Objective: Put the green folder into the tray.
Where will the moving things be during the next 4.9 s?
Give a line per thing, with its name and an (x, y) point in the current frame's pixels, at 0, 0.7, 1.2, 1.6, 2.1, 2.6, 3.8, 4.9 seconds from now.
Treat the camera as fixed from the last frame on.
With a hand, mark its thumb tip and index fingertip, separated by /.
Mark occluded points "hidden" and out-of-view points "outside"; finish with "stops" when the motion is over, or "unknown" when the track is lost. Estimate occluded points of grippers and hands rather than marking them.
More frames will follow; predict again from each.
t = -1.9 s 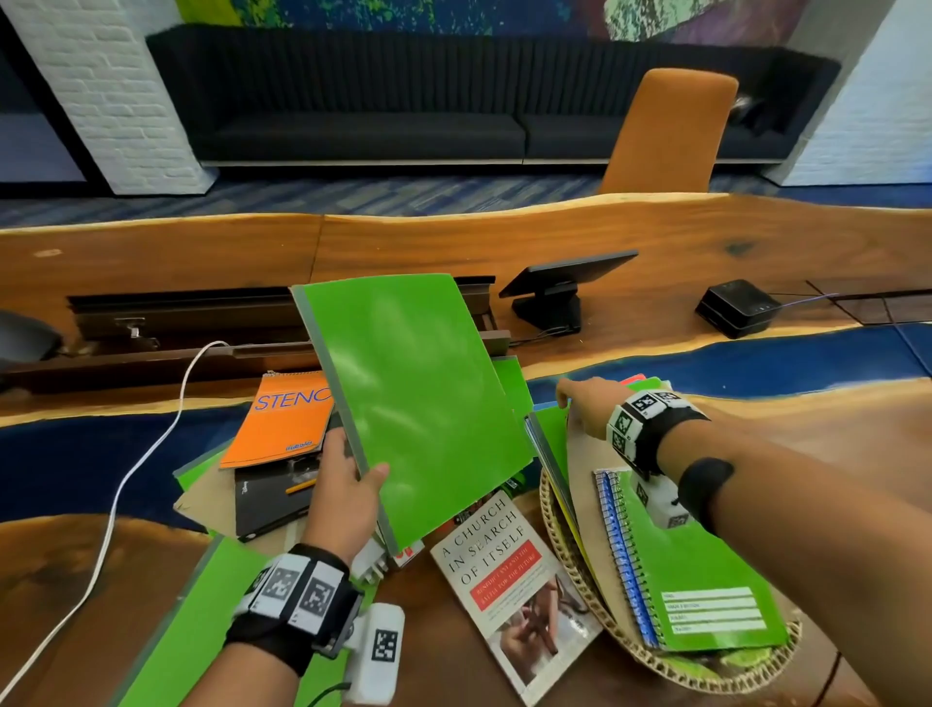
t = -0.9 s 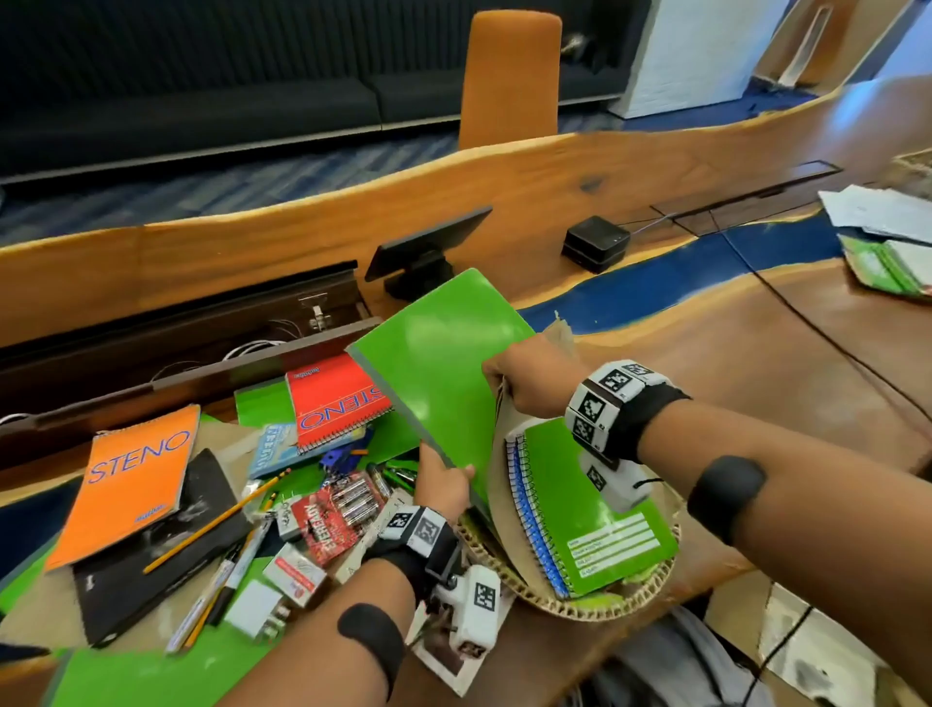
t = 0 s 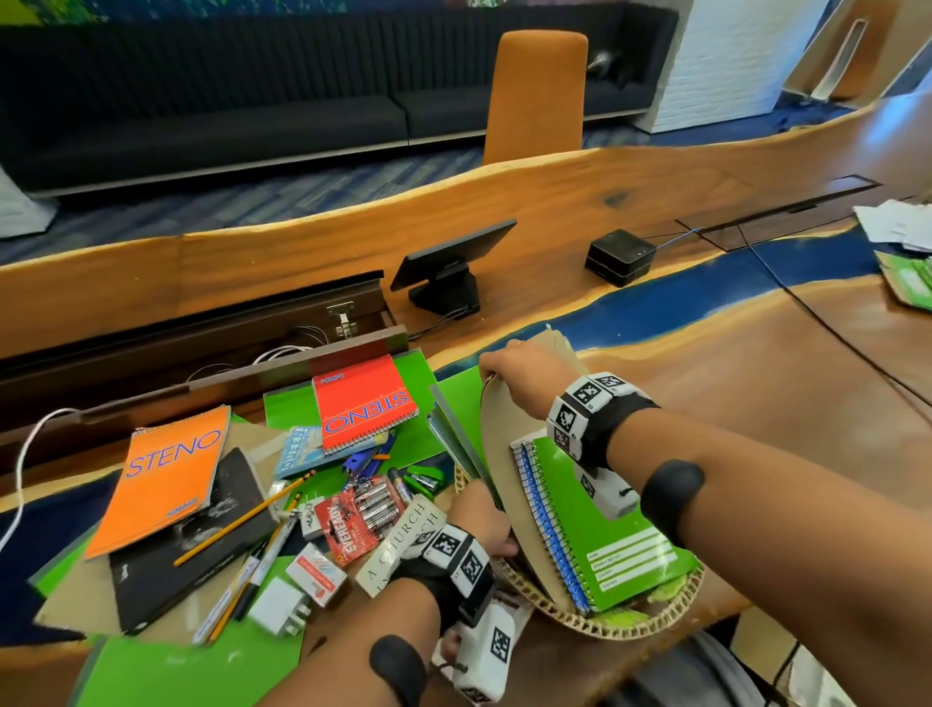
green folder with white scuffs: (182, 668) (182, 668) (182, 668) (182, 668) (182, 668) (182, 668) outside outside
left hand: (510, 524)/(511, 511) (512, 538)/(512, 534) (496, 518)/(497, 534) (501, 522)/(496, 531) (447, 522)/(429, 545) (185, 692)/(171, 696) outside outside
right hand: (522, 370)/(487, 369) (572, 419)/(566, 379) (588, 438)/(599, 402) (593, 444)/(595, 412) (462, 472)/(446, 441) (352, 598)/(330, 595) (310, 654)/(283, 622) (294, 651)/(289, 636)

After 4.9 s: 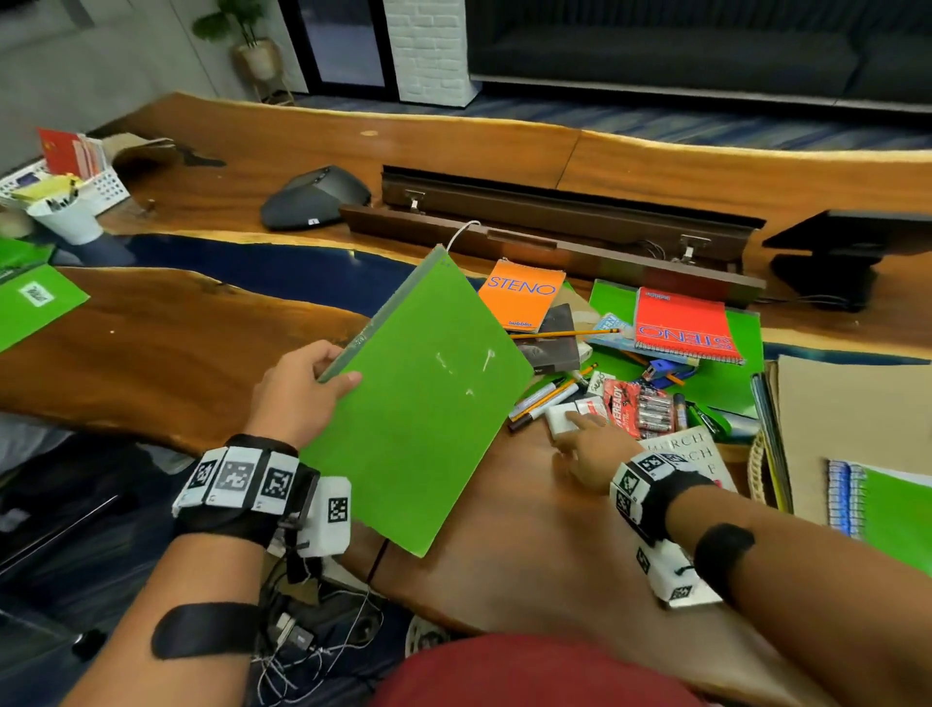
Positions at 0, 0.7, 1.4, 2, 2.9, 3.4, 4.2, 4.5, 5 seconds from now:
green folder with white scuffs: (419, 401) (615, 332) (713, 263) (685, 256) (702, 245) (684, 246) (795, 266) (859, 326) (859, 376)
brown envelope: (856, 426) (856, 426) (856, 426) (856, 426) (831, 442) (818, 435) (886, 453) (909, 459) (908, 451)
left hand: (360, 371)/(350, 372) (529, 340)/(542, 334) (630, 325)/(638, 304) (603, 319)/(622, 298) (620, 301)/(623, 282) (606, 303)/(616, 283) (705, 362)/(707, 323) (773, 414)/(759, 370) (793, 504)/(801, 456)
right hand: (561, 455)/(554, 446) (690, 406)/(715, 347) (848, 425)/(854, 400) (771, 402)/(761, 350) (868, 382)/(806, 356) (844, 370)/(810, 364) outside/(899, 405) outside/(921, 408) outside/(926, 397)

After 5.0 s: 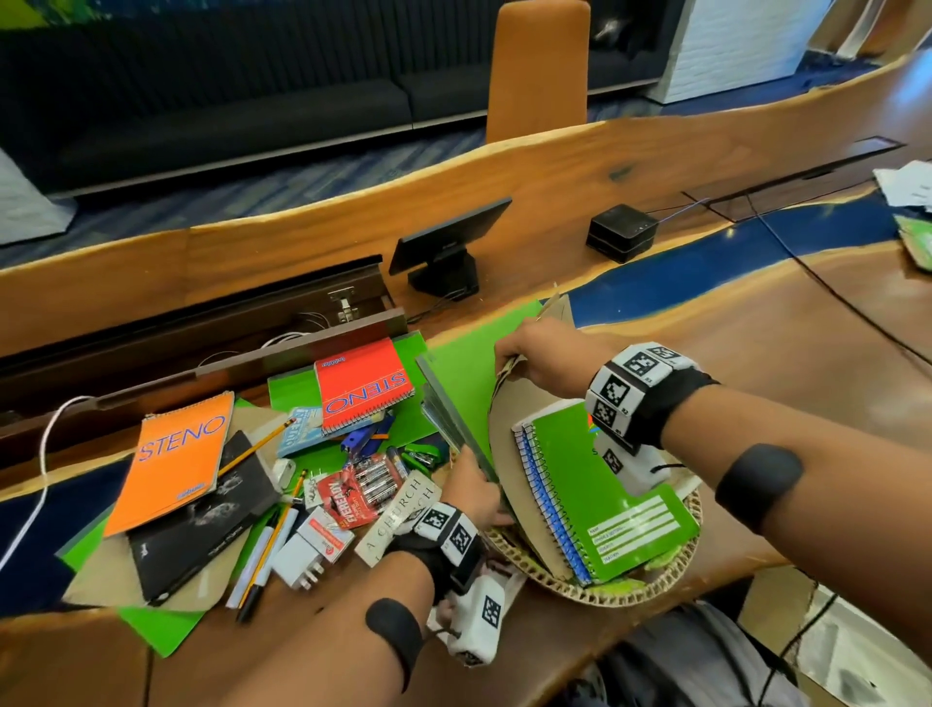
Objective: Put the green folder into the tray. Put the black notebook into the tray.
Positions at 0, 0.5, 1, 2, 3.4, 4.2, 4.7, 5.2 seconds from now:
green folder: (157, 624) (157, 624) (157, 624) (157, 624) (157, 624) (147, 617) (190, 647) (135, 666)
black notebook: (201, 519) (201, 519) (201, 519) (201, 519) (201, 519) (201, 519) (202, 535) (204, 546)
brown envelope: (524, 408) (507, 397) stops
left hand: (496, 495)/(483, 447) (502, 500)/(506, 506) (495, 498)/(503, 514) (490, 478)/(498, 494) (222, 654)/(236, 629) (153, 644)/(139, 642) (209, 662)/(185, 664) (182, 693)/(144, 681)
right hand: (513, 370)/(502, 371) (532, 396)/(511, 346) (565, 457)/(550, 406) (566, 461)/(576, 386) (392, 554)/(357, 540) (272, 567)/(227, 535) (248, 576)/(187, 551) (238, 628)/(192, 589)

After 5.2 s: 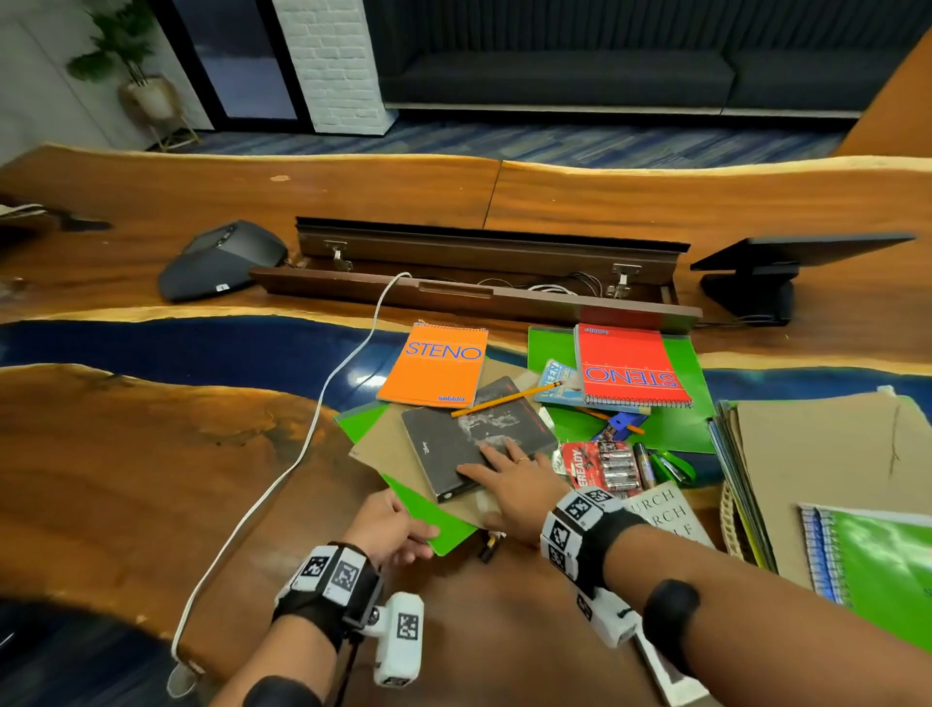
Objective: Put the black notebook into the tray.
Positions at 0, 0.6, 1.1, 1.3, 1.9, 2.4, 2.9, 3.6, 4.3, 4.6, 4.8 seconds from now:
green folder: (408, 496) (396, 448) (387, 432) (386, 423) (389, 415) (360, 427) (503, 305) (778, 391) (736, 425) (698, 390) (653, 366)
black notebook: (478, 437) (507, 431) (512, 431) stops
left hand: (435, 539)/(413, 511) (417, 517)/(412, 499) (383, 481)/(382, 465) (370, 453)/(376, 437) (360, 421)/(328, 424) (325, 448)/(292, 451) (427, 408)/(419, 396) (653, 443)/(629, 479) (650, 402)/(636, 369) (627, 386)/(612, 359) (591, 372)/(584, 349)
right hand: (484, 518)/(460, 465) (511, 503)/(508, 465) (581, 458)/(546, 442) (603, 464)/(582, 464) (577, 519)/(567, 478) (564, 501)/(552, 456) (585, 438)/(571, 450) (862, 442)/(862, 411) (865, 439)/(862, 408) (889, 469)/(830, 447) (864, 478)/(804, 443)

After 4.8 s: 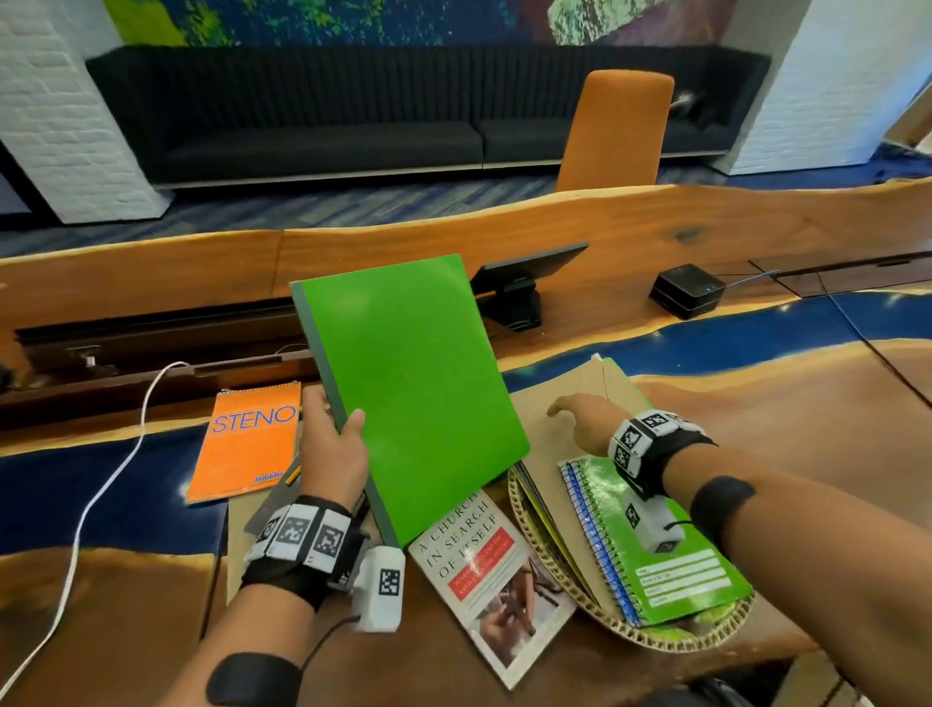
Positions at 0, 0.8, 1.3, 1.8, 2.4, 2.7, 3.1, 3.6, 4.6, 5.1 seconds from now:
green folder: (411, 391) (350, 376) (424, 343) (525, 378) (533, 418) (514, 439) hidden hidden hidden hidden
brown envelope: (561, 433) (551, 440) (592, 424) (596, 423) (583, 427) (582, 424) stops
left hand: (356, 412)/(341, 394) (308, 410)/(289, 395) (404, 394)/(362, 370) (524, 448)/(494, 420) (562, 497)/(546, 476) (554, 490)/(544, 476) (556, 533)/(543, 491) (561, 532)/(547, 495) (584, 572)/(549, 526) (582, 571)/(552, 527)
right hand: (587, 428)/(550, 415) (550, 391)/(535, 405) (594, 378)/(575, 392) (587, 400)/(576, 401) (580, 393)/(566, 394) (599, 427)/(582, 377) (650, 489)/(660, 420) (646, 490)/(672, 447) (644, 483)/(687, 450) (627, 482)/(688, 447)

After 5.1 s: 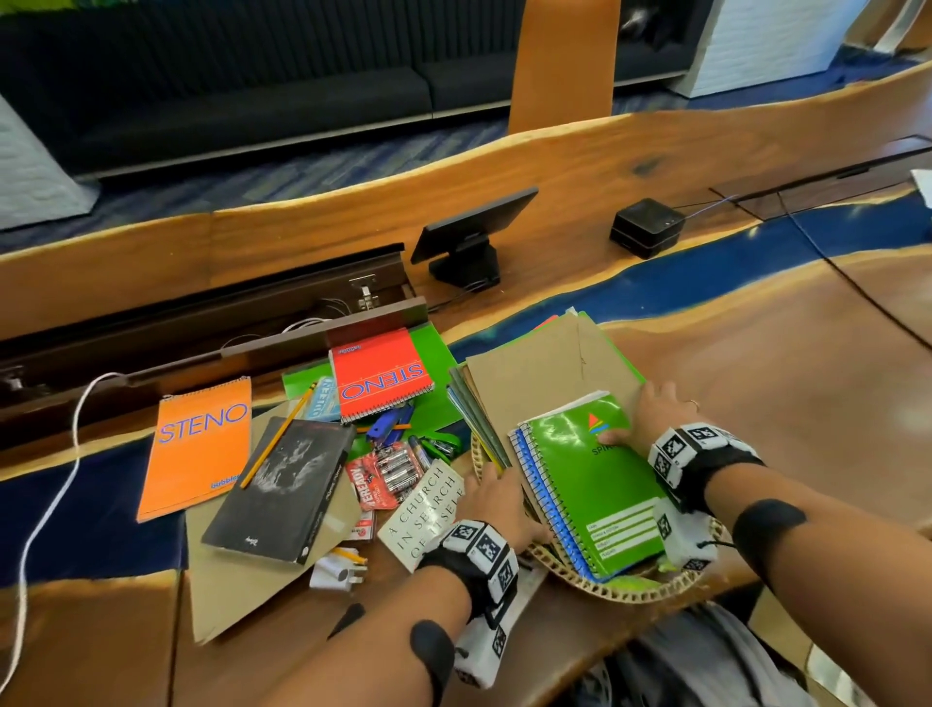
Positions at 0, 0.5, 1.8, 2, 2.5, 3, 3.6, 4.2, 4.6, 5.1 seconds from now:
black notebook: (280, 488) (280, 488) (290, 475) (283, 480) (262, 444) (269, 407) (408, 391) (484, 384) (501, 406) (565, 394)
left hand: (552, 533)/(519, 493) (412, 519)/(417, 506) (327, 540)/(280, 494) (292, 536)/(276, 493) (210, 495)/(208, 464) (190, 450)/(196, 422) (341, 447)/(333, 424) (394, 405)/(409, 386) (449, 459)/(438, 433) (512, 439)/(515, 413)
right hand: (593, 436)/(652, 393) (494, 456)/(487, 442) (422, 549)/(409, 475) (424, 550)/(409, 476) (381, 492)/(372, 439) (318, 452)/(331, 406) (431, 414)/(428, 377) (522, 395)/(523, 350) (551, 463)/(551, 379) (606, 428)/(592, 389)

